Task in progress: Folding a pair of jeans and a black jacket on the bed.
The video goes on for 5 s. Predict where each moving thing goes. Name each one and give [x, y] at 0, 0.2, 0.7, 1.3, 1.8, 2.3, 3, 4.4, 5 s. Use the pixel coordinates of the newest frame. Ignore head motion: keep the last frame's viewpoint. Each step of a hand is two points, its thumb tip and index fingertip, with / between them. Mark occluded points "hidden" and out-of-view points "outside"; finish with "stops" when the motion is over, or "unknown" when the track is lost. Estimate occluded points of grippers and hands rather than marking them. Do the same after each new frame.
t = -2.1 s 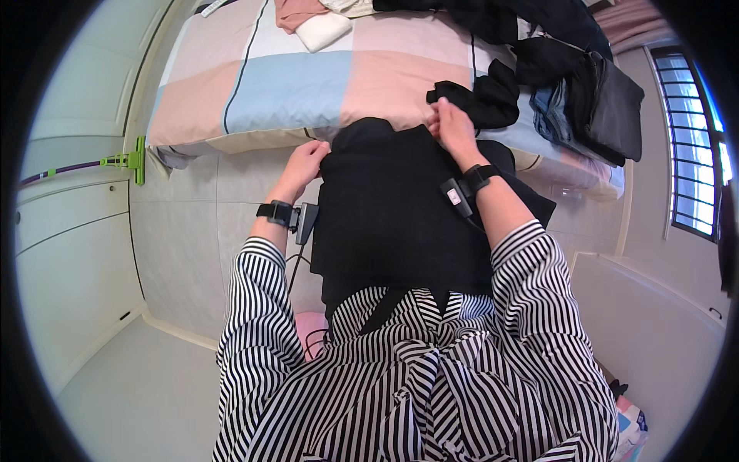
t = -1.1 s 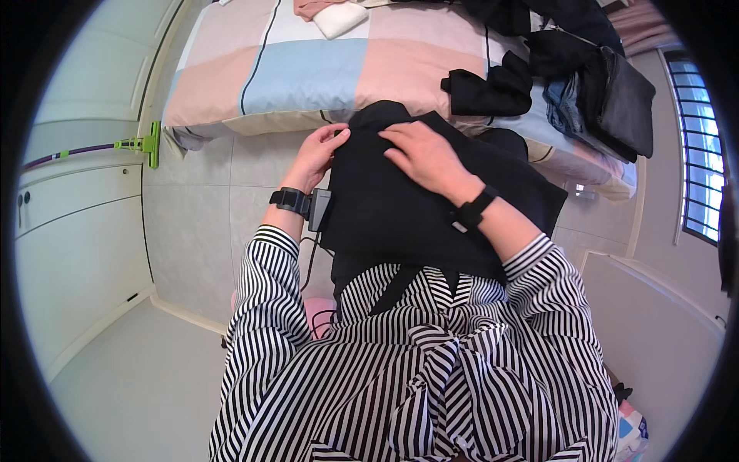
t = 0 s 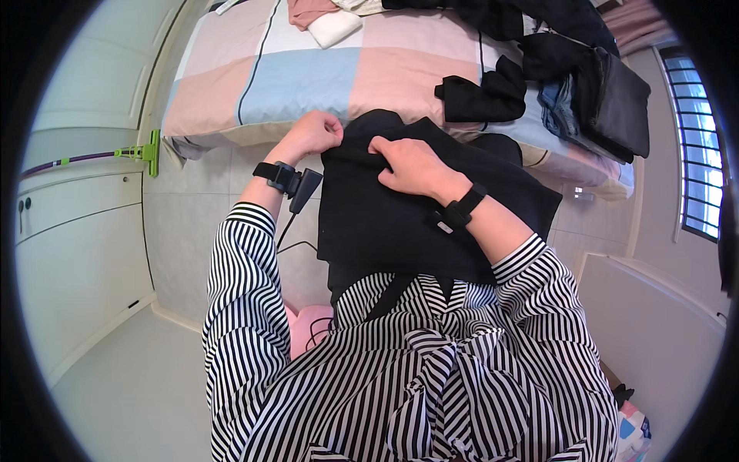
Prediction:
black trousers: [416, 208] [417, 208] [416, 204] [419, 210] [432, 211] [434, 202] [438, 196] [406, 185] [385, 185]
left hand: [336, 139]/[340, 136] [344, 138]/[343, 143] [344, 145]/[342, 144] [337, 141]/[335, 133] [375, 169]/[375, 131] [332, 181]/[330, 182] [317, 202]/[317, 204] [403, 236]/[414, 228] [333, 176]/[337, 178]
right hand: [390, 168]/[378, 149] [386, 168]/[378, 149] [371, 166]/[366, 144] [394, 158]/[389, 137] [414, 175]/[407, 146] [519, 180]/[523, 158] [523, 226]/[514, 221] [429, 176]/[435, 141] [358, 260]/[339, 218]

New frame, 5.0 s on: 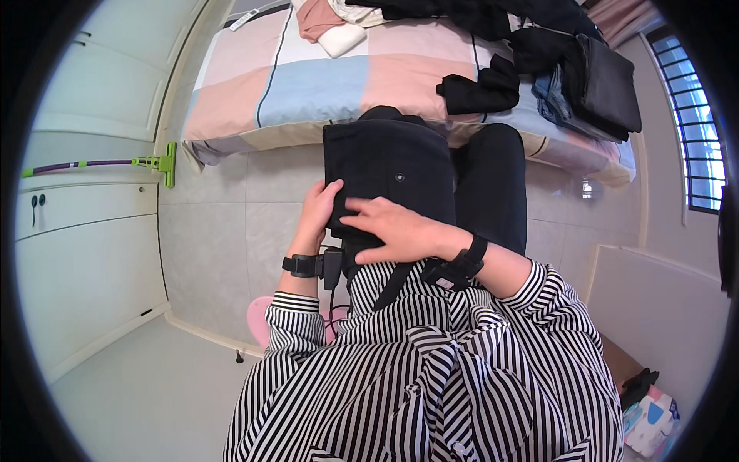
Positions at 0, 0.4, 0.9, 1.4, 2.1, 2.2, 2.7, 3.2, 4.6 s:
black trousers: [390, 179] [391, 183] [403, 173] [419, 184] [418, 180] [420, 179] [423, 177] [426, 179] [418, 182]
left hand: [338, 174]/[344, 178] [338, 182]/[339, 179] [346, 135]/[347, 131] [415, 126]/[413, 118] [356, 189]/[353, 200] [366, 187]/[356, 198] [366, 188]/[353, 196] [407, 182]/[410, 146] [380, 160]/[390, 168]
right hand: [363, 255]/[342, 212] [435, 131]/[439, 118] [461, 141]/[493, 125] [482, 233]/[485, 217] [468, 197]/[485, 190] [468, 199]/[486, 191] [481, 181]/[490, 173] [442, 179]/[447, 144] [433, 226]/[440, 179]

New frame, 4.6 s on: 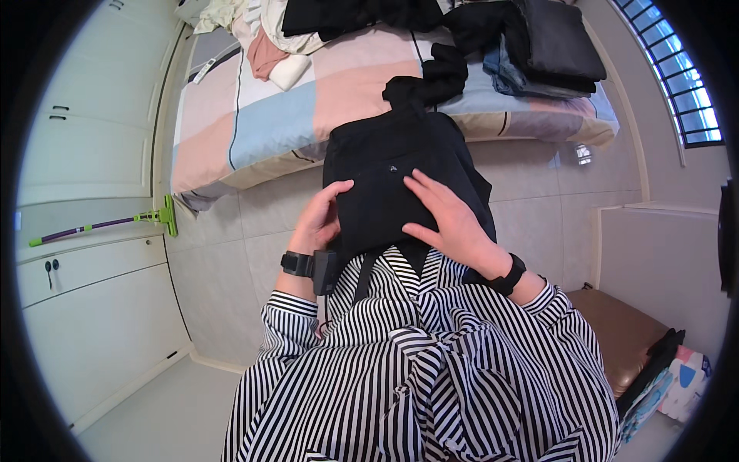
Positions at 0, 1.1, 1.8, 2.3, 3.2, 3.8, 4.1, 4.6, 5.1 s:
black trousers: [387, 191] [358, 186] [364, 193] stops
left hand: [348, 178]/[361, 182] [433, 219]/[428, 187] [300, 185]/[300, 194] [251, 180]/[254, 194] [300, 141]/[299, 149] [344, 127]/[340, 127] [317, 122]/[318, 127] [325, 178]/[316, 157] [300, 173]/[295, 158]
right hand: [409, 230]/[405, 183] [415, 170]/[412, 174] [413, 169]/[414, 171] [414, 169]/[414, 171] [411, 169]/[412, 170] [410, 169]/[405, 170] [409, 169]/[403, 171] [410, 170]/[406, 171] [413, 168]/[412, 172]

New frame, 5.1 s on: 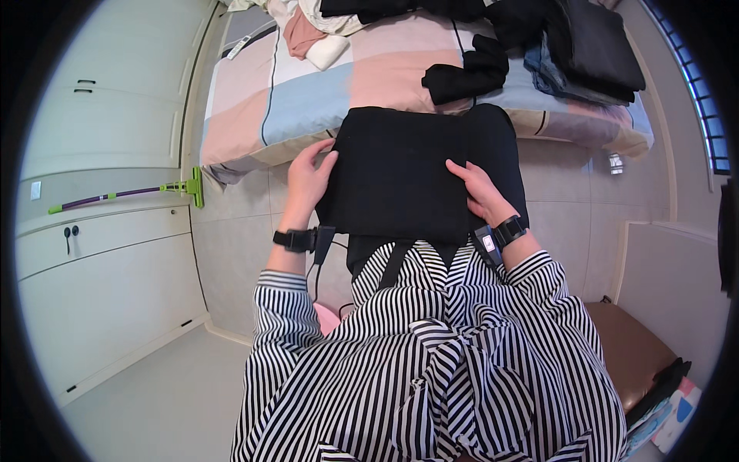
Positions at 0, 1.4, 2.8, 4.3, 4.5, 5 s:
black trousers: [398, 173] [392, 176] [425, 152] [597, 30] [593, 19] [596, 24]
left hand: [335, 152]/[330, 137] [292, 174]/[282, 166] [347, 175]/[355, 171] [587, 56]/[569, 45] [586, 52]/[567, 44] [585, 65]/[559, 38]
right hand: [449, 157]/[446, 160] [446, 158]/[440, 160] [453, 174]/[453, 149] [594, 19]/[609, 17] unknown

